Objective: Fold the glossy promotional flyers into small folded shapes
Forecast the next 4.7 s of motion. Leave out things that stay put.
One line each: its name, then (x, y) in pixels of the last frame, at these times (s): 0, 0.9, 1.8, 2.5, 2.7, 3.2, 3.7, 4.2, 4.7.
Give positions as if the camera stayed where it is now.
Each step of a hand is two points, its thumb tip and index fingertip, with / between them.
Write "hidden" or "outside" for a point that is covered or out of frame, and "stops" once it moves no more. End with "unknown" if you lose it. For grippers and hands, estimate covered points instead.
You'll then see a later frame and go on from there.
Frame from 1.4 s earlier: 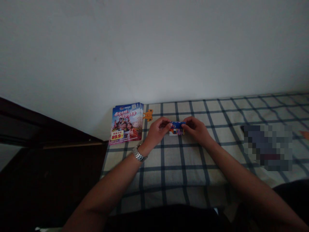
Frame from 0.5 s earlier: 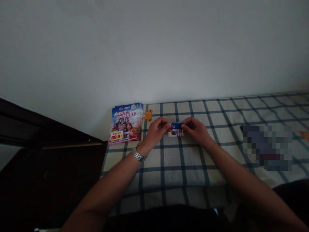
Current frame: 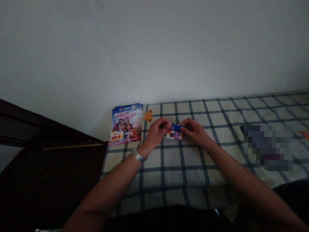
small folded glossy flyer: (175, 131) (175, 132) (176, 135) (177, 136) (176, 134) (176, 133) (178, 139) (181, 136) (181, 134)
left hand: (172, 124)/(170, 126) (172, 125)/(171, 126) (174, 127)/(173, 128) (176, 130)/(175, 130) (175, 127)/(174, 127) (173, 126)/(172, 127) (176, 131)/(176, 134) (177, 129)/(176, 130) (175, 128)/(174, 130)
right hand: (180, 128)/(182, 127) (180, 128)/(180, 130) (179, 130)/(178, 131) (179, 131)/(178, 133) (180, 128)/(180, 131) (181, 127)/(180, 129) (180, 130)/(178, 131) (183, 125)/(183, 127) (183, 124)/(183, 126)

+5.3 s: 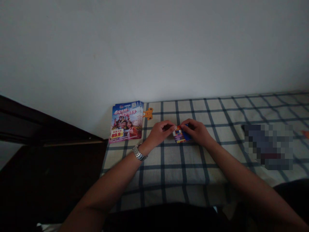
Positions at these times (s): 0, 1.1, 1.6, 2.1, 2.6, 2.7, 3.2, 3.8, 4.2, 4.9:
small folded glossy flyer: (181, 134) (179, 129) (178, 133) (177, 126) (178, 131) (178, 132) (179, 134) (179, 140) (176, 134) (178, 137)
left hand: (177, 127)/(176, 129) (173, 125)/(171, 127) (177, 129)/(175, 130) (173, 125)/(170, 125) (176, 127)/(175, 125) (176, 127)/(175, 127) (176, 129)/(174, 130) (179, 132)/(177, 133) (175, 127)/(172, 128) (178, 130)/(176, 129)

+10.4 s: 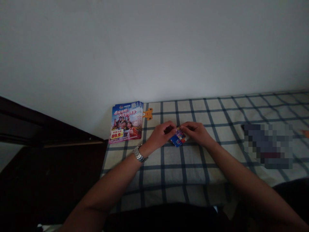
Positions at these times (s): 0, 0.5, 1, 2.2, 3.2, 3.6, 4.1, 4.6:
small folded glossy flyer: (179, 137) (179, 136) (178, 138) (177, 135) (174, 128) (172, 129) (175, 129) (175, 129)
left hand: (178, 130)/(176, 132) (177, 129)/(174, 131) (176, 128)/(174, 130) (174, 128)/(174, 129) (167, 126)/(169, 124) (169, 127)/(168, 126) (173, 136)/(177, 131) (174, 133)/(176, 131)
right hand: (180, 128)/(179, 131) (181, 128)/(180, 131) (179, 130)/(178, 132) (181, 127)/(180, 131) (182, 127)/(180, 122) (179, 135)/(176, 133) stops

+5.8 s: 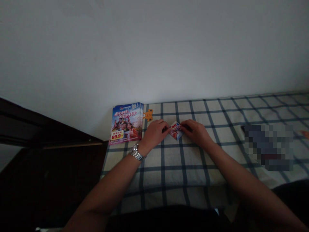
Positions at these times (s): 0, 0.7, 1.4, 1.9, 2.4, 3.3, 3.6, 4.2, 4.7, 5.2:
small folded glossy flyer: (176, 130) (176, 131) (176, 131) (175, 133) (175, 134) (177, 136) (179, 132) stops
left hand: (172, 130)/(169, 130) (171, 129)/(170, 128) (172, 128)/(174, 126) (174, 129)/(173, 128) (173, 129)/(174, 127) (177, 131)/(178, 129) (175, 128)/(176, 124) (174, 127)/(173, 126) stops

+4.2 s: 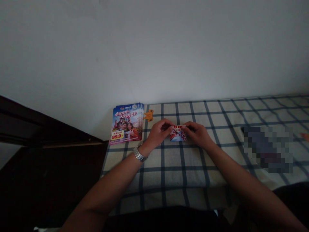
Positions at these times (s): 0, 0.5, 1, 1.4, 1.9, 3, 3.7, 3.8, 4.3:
right hand: (182, 128)/(181, 130) (183, 127)/(182, 130) (183, 127)/(182, 129) (183, 127)/(182, 129) (183, 127)/(182, 129) (182, 129)/(181, 131) (180, 132)/(179, 130) stops

